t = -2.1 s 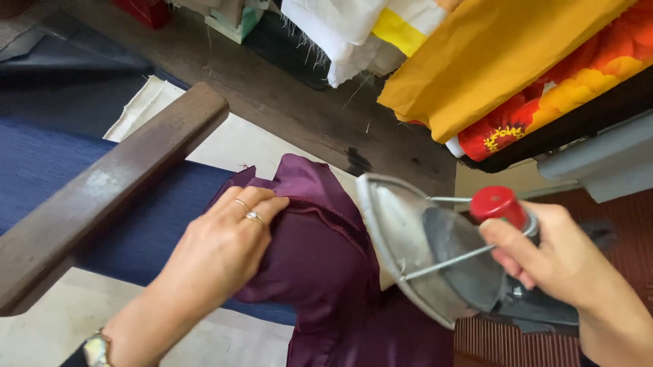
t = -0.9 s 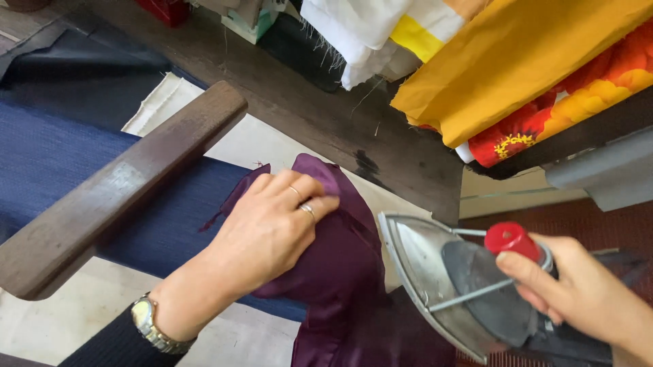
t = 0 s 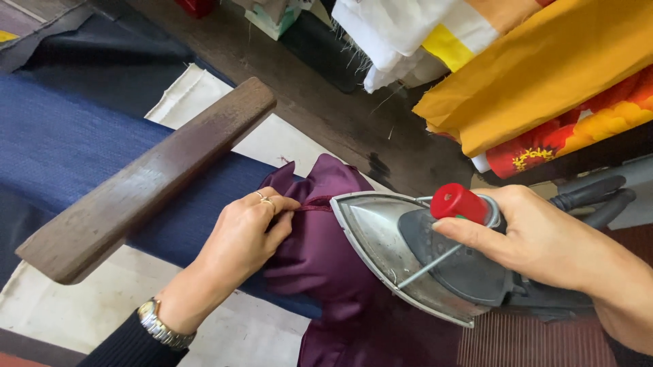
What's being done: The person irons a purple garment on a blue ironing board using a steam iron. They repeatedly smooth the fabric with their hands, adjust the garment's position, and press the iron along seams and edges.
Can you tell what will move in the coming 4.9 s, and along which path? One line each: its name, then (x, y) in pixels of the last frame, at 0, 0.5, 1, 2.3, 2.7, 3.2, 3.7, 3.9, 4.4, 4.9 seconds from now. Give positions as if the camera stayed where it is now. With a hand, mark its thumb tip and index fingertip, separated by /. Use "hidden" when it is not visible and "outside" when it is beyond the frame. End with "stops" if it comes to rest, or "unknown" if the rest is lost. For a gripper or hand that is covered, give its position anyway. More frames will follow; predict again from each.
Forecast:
steam iron with red knob: (444, 255) (478, 296) (438, 231) (477, 323) (472, 282) (474, 301) (487, 249) (451, 215) (406, 193) (435, 203)
purple satin garment: (326, 260) (329, 263) (325, 257) (335, 265) (330, 261) (327, 263) (337, 247) stops
wooden tailor's clapper block: (148, 180) (148, 180) (148, 180) (148, 180) (148, 180) (148, 180) (148, 180) (169, 160) (196, 145) (385, 199)
left hand: (289, 216)/(297, 206) (289, 216)/(297, 207) (291, 215)/(297, 206) (287, 217)/(292, 209) (287, 217)/(292, 209) (288, 215)/(292, 208) (244, 180)/(240, 146) (202, 181)/(187, 124) (223, 176)/(221, 107) (376, 232)/(425, 206)
right hand: (436, 223)/(481, 239) (487, 260)/(532, 292) (423, 178)/(521, 220) (497, 282)/(501, 316) (491, 254)/(529, 286) (481, 270)/(530, 302) (505, 198)/(524, 241) (452, 175)/(467, 206) (410, 155)/(419, 183) (459, 231)/(445, 229)

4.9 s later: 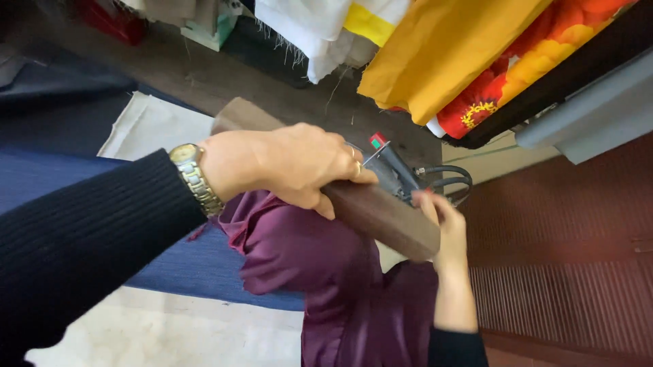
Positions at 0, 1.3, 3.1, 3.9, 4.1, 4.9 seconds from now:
purple satin garment: (321, 265) (318, 258) (289, 196) (293, 228) (292, 230) (291, 246)
wooden tailor's clapper block: (326, 183) (75, 171) stops
left hand: (330, 217)/(373, 182) (330, 144)/(286, 148) (143, 39)/(159, 3) (211, 101)/(207, 101) (212, 105)/(207, 101) (208, 247)/(214, 241)
right hand: (422, 199)/(410, 200) (359, 248)/(363, 244) (459, 170)/(462, 153) (392, 173)/(392, 166) (392, 174)/(393, 168) (365, 262)/(371, 267)

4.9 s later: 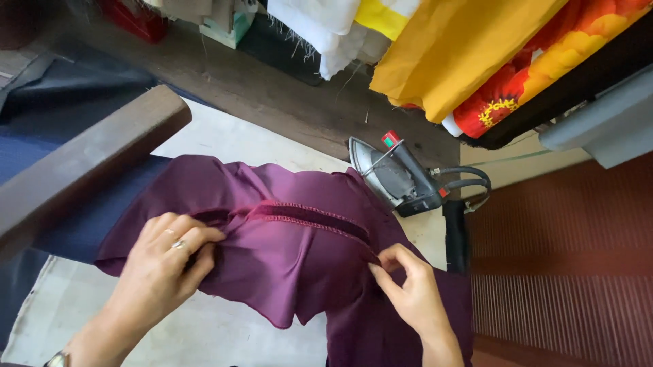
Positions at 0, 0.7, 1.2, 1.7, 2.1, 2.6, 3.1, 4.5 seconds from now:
steam iron with red knob: (393, 176) (393, 176) (394, 177) (429, 184) (414, 224) (430, 241) (440, 191) (416, 167)
purple satin garment: (301, 245) (316, 256) (290, 250) (290, 250) (290, 250) (290, 250) (290, 250) (294, 243)
wooden tailor's clapper block: (77, 168) (77, 168) (77, 168) (77, 162) (74, 169) (71, 168) (296, 213) (228, 104)
left hand: (214, 243)/(219, 238) (315, 256)/(323, 217) (234, 257)/(243, 220) (48, 224)/(23, 183) (105, 192)/(57, 135) (98, 199)/(62, 144) (309, 257)/(348, 196) (66, 241)/(66, 257)
right hand: (373, 266)/(380, 271) (417, 219)/(422, 183) (400, 156)/(410, 170) (440, 140)/(444, 171) (421, 209)/(411, 198) (436, 205)/(479, 230) (437, 164)/(457, 187) (306, 173)/(320, 187)

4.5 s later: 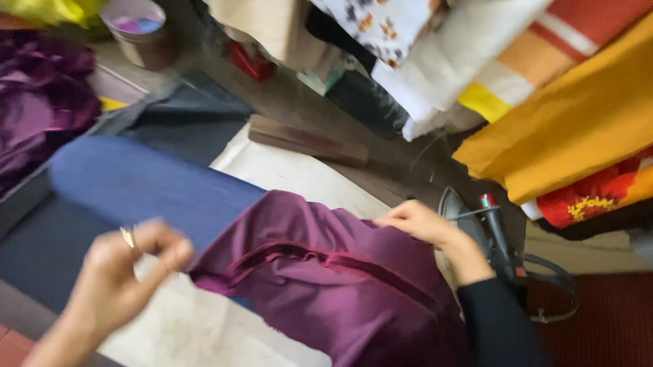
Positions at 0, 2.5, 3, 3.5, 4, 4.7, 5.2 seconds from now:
purple satin garment: (342, 285) hidden outside outside outside outside outside
round magenta pressing cushion: hidden (190, 52) (221, 84) (273, 136) (371, 237) stops
left hand: (187, 252)/(182, 265) (213, 67)/(229, 63) (348, 211)/(359, 191) (472, 342)/(465, 354) (390, 299)/(381, 274) (480, 361)/(468, 352) (380, 361)/(362, 355)

